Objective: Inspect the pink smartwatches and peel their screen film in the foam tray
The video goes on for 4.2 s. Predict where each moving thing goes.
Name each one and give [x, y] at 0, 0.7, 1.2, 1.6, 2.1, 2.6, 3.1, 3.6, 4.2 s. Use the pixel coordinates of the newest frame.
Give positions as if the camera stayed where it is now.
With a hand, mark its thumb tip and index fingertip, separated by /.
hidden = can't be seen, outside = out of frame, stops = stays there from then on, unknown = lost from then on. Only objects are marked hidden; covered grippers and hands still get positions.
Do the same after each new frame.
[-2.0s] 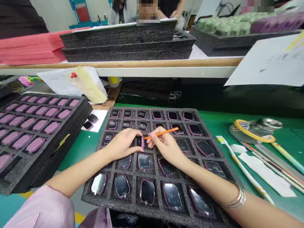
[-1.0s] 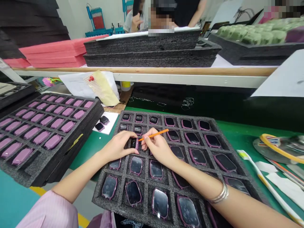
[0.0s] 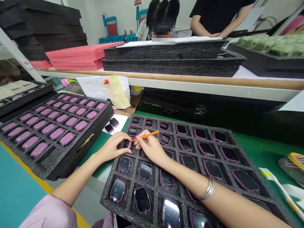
orange plastic stick: [146, 136] [149, 117] [146, 122] [147, 122] [164, 118] [165, 125] [164, 127] [182, 126] [185, 128]
left hand: [132, 151]/[132, 141] [138, 136]/[139, 134] [136, 136]/[135, 130] [136, 136]/[132, 124] [148, 138]/[148, 132] [151, 139]/[151, 134] [151, 140]/[149, 128] [168, 149]/[171, 142] [169, 143]/[169, 136]
right hand: [134, 136]/[138, 139] [137, 116]/[136, 116] [136, 121]/[135, 121] [136, 123]/[135, 122] [151, 117]/[150, 116] [154, 123]/[153, 122] [153, 126]/[151, 126] [170, 122]/[168, 121] [170, 124]/[168, 124]

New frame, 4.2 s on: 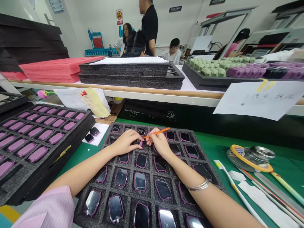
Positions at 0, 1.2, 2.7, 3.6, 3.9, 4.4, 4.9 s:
orange plastic stick: [157, 133] [157, 126] [146, 122] [140, 125] [142, 124] [126, 124] [125, 124]
left hand: [143, 148]/[143, 142] [143, 135]/[144, 131] [129, 134]/[130, 131] [130, 134]/[128, 126] [121, 131]/[120, 131] [117, 130]/[118, 125] [117, 128]/[116, 123]
right hand: [145, 131]/[144, 130] [147, 122]/[146, 121] [137, 121]/[137, 119] [131, 124]/[131, 123] [132, 123]/[132, 122] [118, 122]/[119, 120] [118, 123]/[118, 122]

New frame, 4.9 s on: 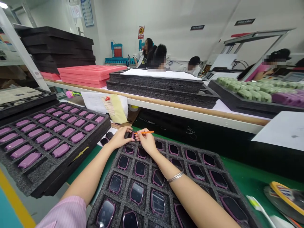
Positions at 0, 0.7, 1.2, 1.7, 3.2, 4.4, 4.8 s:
orange plastic stick: [143, 132] [278, 213] outside stops
black foam tray of watches: [169, 182] [169, 182] [169, 182] [169, 182] [174, 161] [181, 166] [181, 166]
stack of four pink smartwatches: hidden hidden hidden hidden hidden [187, 194] [198, 209]
left hand: [134, 136]/[134, 130] [139, 142]/[137, 134] unknown
right hand: [135, 130]/[135, 129] [259, 203]/[279, 224] unknown

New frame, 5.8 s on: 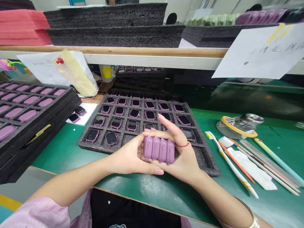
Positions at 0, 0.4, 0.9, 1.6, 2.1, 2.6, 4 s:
orange plastic stick: [237, 162] [237, 162] [237, 162] [237, 162] [237, 162] [237, 162] [280, 113]
stack of four pink smartwatches: [159, 149] [153, 152] [154, 156] [159, 150] [154, 150] [153, 150] [148, 148]
left hand: [167, 177]/[163, 142] [171, 169]/[164, 150] [164, 164]/[169, 148] [171, 170]/[166, 149] [170, 161]/[158, 142] [171, 170]/[154, 139] [161, 163]/[153, 142]
right hand: [144, 158]/[157, 118] [142, 164]/[156, 125] [164, 148]/[146, 122] [144, 160]/[156, 126] [143, 155]/[148, 132] [142, 157]/[148, 130] [267, 119]/[262, 119]

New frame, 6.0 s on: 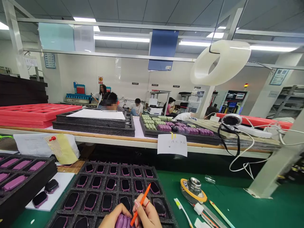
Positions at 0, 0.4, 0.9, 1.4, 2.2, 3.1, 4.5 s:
orange plastic stick: [141, 204] [148, 206] [147, 218] outside [151, 225] [158, 203] [183, 227]
stack of four pink smartwatches: [123, 222] [125, 227] outside outside outside outside [125, 226]
small white wipe: [199, 208] [199, 208] [199, 208] [199, 208] [199, 208] [199, 208] [205, 188]
right hand: [137, 198]/[135, 209] [142, 201]/[140, 210] [138, 219]/[140, 227] outside outside [154, 195]/[154, 200] [202, 190]/[202, 188]

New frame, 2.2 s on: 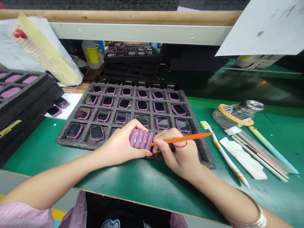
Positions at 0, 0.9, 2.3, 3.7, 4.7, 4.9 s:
orange plastic stick: [182, 139] [212, 113] [207, 140] stops
small white wipe: [233, 131] [233, 131] [272, 105] [155, 140] [156, 153] [183, 135]
left hand: [152, 155]/[145, 135] [151, 154]/[143, 133] [152, 147]/[142, 130] [152, 152]/[143, 133] [152, 152]/[144, 133] [152, 150]/[140, 129]
right hand: [154, 141]/[155, 149] [192, 108]/[186, 115] [261, 107]/[258, 106] [153, 143]/[150, 145] [152, 148]/[154, 154] [183, 132]/[188, 136]

